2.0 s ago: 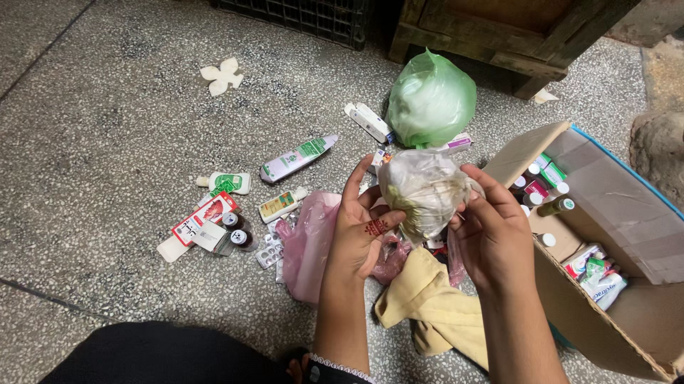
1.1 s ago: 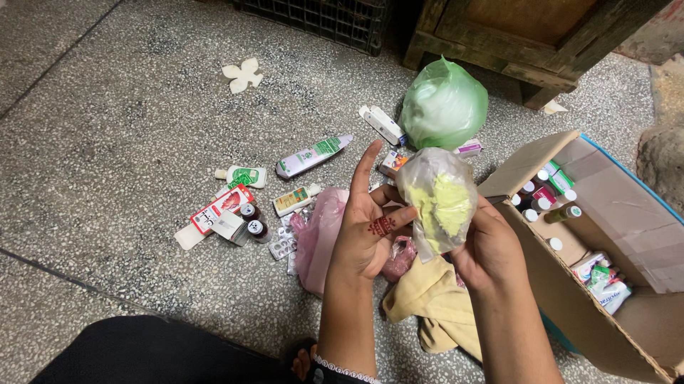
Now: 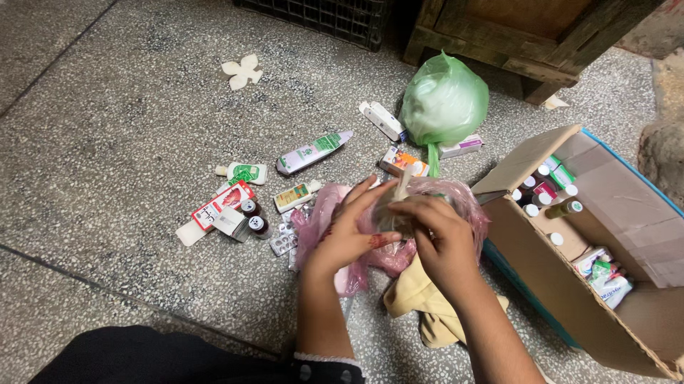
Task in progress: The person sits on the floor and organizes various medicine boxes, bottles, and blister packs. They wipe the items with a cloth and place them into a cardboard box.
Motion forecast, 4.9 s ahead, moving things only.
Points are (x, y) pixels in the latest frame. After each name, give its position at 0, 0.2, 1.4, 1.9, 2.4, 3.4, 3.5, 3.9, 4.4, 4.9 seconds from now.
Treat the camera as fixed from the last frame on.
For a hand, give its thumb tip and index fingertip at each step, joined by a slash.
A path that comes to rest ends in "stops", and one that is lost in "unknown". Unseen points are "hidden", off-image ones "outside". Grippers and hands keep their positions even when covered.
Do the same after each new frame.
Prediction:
small clear bag with yellow contents: (398, 208) (373, 208) (187, 240) stops
green medicine box: hidden (428, 208) (428, 208) (426, 215) (408, 221) (468, 232) (474, 232) (507, 245) (500, 238) (526, 222)
left hand: (388, 239)/(387, 189) (370, 216)/(372, 192) (227, 221)/(223, 199) (423, 246)/(401, 210) (417, 242)/(393, 209) (401, 221)/(403, 199) (403, 226)/(408, 210) (466, 254)/(462, 222) (465, 239)/(463, 211) (389, 205)/(383, 173)
right hand: (418, 226)/(396, 206) (401, 228)/(380, 210) (361, 226)/(342, 222) (435, 238)/(433, 222) (420, 232)/(412, 204) (446, 265)/(468, 203) (459, 261)/(477, 203) (545, 277)/(504, 211) (541, 268)/(503, 206) (516, 252)/(536, 189)

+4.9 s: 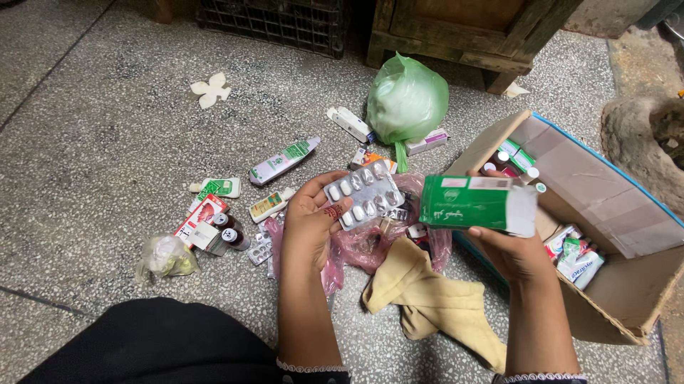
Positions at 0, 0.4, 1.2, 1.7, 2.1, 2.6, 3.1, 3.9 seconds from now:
green medicine box: (476, 205) (438, 270) (400, 262) stops
silver blister pack of white tablets: (363, 194) (357, 188) (349, 209) (359, 206) (384, 190) (396, 167) (454, 185) (393, 181)
narrow blister pack with blue pills: hidden hidden (381, 212) (405, 217) (403, 197) (440, 163) (533, 186) (600, 195)
left hand: (351, 202)/(343, 173) (342, 194)/(333, 182) (341, 220)/(340, 207) (348, 218)/(347, 203) (379, 204)/(373, 179) (390, 208)/(384, 145) (433, 244)/(438, 158) (380, 247)/(375, 161)
right hand: (471, 235)/(486, 174) (427, 287)/(435, 242) (403, 237)/(396, 213) (412, 233)/(406, 229) (409, 215)/(411, 202) (438, 202)/(448, 182) (531, 243)/(552, 210) (618, 261)/(601, 242)

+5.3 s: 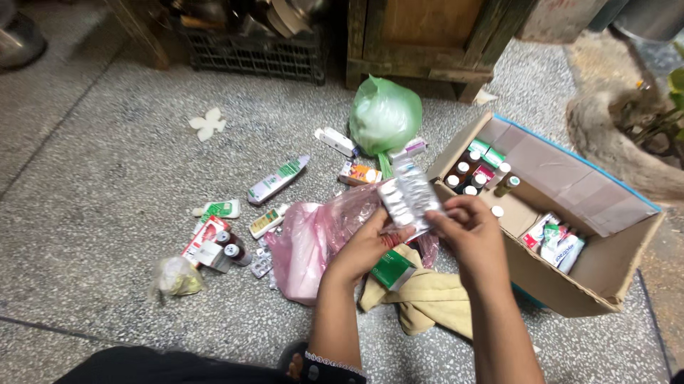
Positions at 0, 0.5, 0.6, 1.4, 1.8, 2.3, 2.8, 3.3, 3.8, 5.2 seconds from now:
green medicine box: (392, 269) (360, 281) (359, 281) (376, 354) stops
silver blister pack of white tablets: (403, 207) (418, 235) (420, 238) (406, 281) (408, 301) (412, 302) (413, 291) hidden hidden hidden
narrow blister pack with blue pills: (415, 183) (413, 222) (415, 225) hidden hidden (406, 305) (406, 282) hidden hidden hidden
small clear glass bottle: hidden hidden hidden hidden hidden (359, 245) (359, 245) (359, 245) (377, 248) (392, 205)
open pink plastic bag of small items: (374, 219) (374, 219) (374, 219) (384, 226) (385, 237) (386, 235) (386, 242) (390, 237) (384, 238) (375, 243)
left hand: (408, 234)/(405, 206) (407, 302)/(400, 276) (406, 300)/(398, 279) (389, 284)/(355, 254) (362, 278)/(356, 272) (361, 271)/(352, 261) (354, 274)/(350, 270) (355, 277)/(352, 273) (357, 272)/(353, 270) (349, 240)/(343, 230)
right hand: (433, 214)/(443, 205) (429, 241)/(430, 236) (427, 244)/(430, 240) (424, 286)/(418, 280) (424, 302)/(418, 296) (426, 299)/(420, 293) (426, 286)/(425, 280) (390, 250)/(390, 242) (378, 251)/(382, 244) (403, 218)/(387, 206)

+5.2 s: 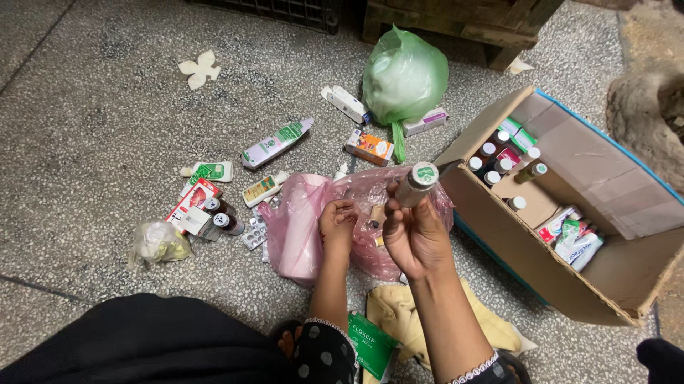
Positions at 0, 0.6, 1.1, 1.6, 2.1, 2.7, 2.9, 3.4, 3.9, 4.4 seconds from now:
small clear glass bottle: (415, 186) (414, 147) (429, 145) (464, 150) (399, 205) hidden hidden hidden hidden hidden
open pink plastic bag of small items: (385, 219) (385, 219) (385, 219) (385, 219) (393, 218) (389, 223) (390, 221) (393, 222) (399, 223) (404, 219)
left hand: (355, 214)/(350, 203) (354, 185)/(350, 172) (372, 170)/(371, 159) (415, 179)/(417, 169) (331, 215)/(332, 203) (357, 241)/(354, 219) (353, 240)/(353, 221) (364, 244)/(361, 226) (391, 241)/(389, 220) (398, 223)/(398, 202)
right hand: (425, 201)/(406, 185) (423, 178)/(409, 170) (440, 194)/(463, 166) (469, 200)/(501, 167) (410, 224)/(412, 216) (413, 250)/(423, 245) (401, 251)/(428, 238) (398, 272)/(399, 262) (441, 245)/(467, 227) (441, 226)/(466, 201)

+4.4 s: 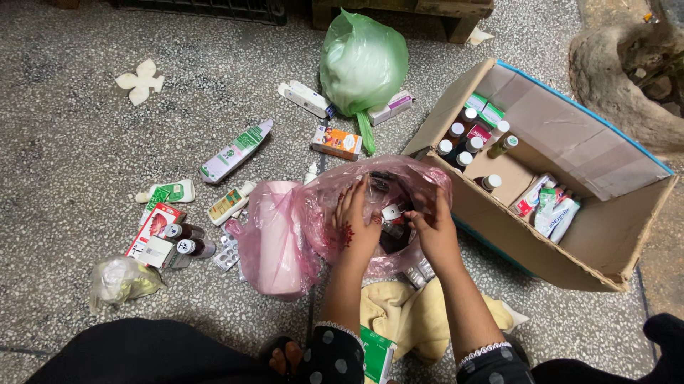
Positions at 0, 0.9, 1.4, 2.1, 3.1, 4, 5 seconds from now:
white plug adapter: (391, 212) (380, 210) (318, 173) (190, 173) (71, 280) stops
open pink plastic bag of small items: (377, 213) (372, 215) (361, 231) (361, 231) (361, 231) (371, 219) (394, 220)
left hand: (372, 218)/(368, 196) (357, 232)/(355, 212) (303, 195)/(292, 171) (177, 212)/(173, 200) (207, 232)/(206, 214) (381, 237)/(354, 217) (381, 287)/(388, 270)
right hand: (417, 215)/(439, 186) (383, 220)/(375, 205) (326, 178)/(305, 167) (193, 214)/(193, 194) (273, 267)/(275, 254) (422, 216)/(428, 203) (448, 245)/(442, 231)

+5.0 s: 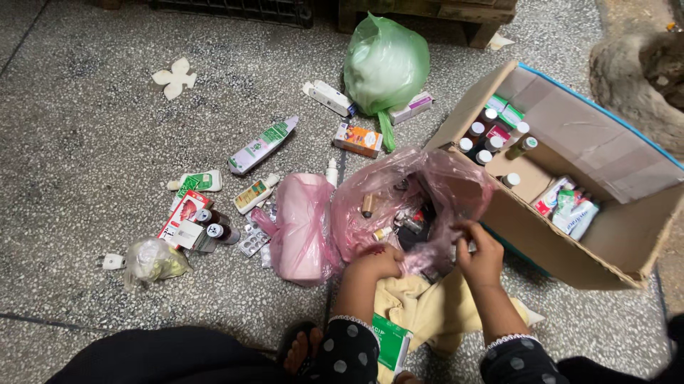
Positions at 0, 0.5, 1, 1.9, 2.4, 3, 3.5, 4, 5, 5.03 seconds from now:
green medicine box: (390, 341) (390, 341) (390, 341) (364, 342) (407, 228) (375, 208) (375, 208) (375, 208) hidden hidden
silver blister pack of white tablets: (431, 266) (431, 265) (466, 239) (403, 227) (403, 227) (403, 227) hidden hidden hidden hidden
narrow blister pack with blue pills: hidden (413, 269) (441, 224) (376, 204) (376, 204) (376, 204) hidden hidden hidden hidden
open pink plastic bag of small items: (411, 211) (407, 211) (404, 208) (404, 207) (404, 207) (406, 206) (386, 209) (388, 212) (214, 89) (212, 93)
left hand: (397, 278)/(403, 263) (380, 267)/(384, 263) (371, 259)/(377, 239) (350, 242)/(338, 203) (324, 230)/(307, 205) (288, 237)/(283, 226) (342, 257)/(321, 204) (365, 209)/(363, 173) (133, 80)/(122, 70) (132, 87)/(117, 77)
right hand: (464, 237)/(457, 224) (429, 277)/(432, 265) (458, 244)/(464, 244) (375, 341)/(382, 320) (418, 230)/(413, 231) (444, 212)/(495, 202) (382, 240)/(382, 218) (375, 228)/(381, 205) (348, 204)/(340, 188) (347, 208)/(341, 192)

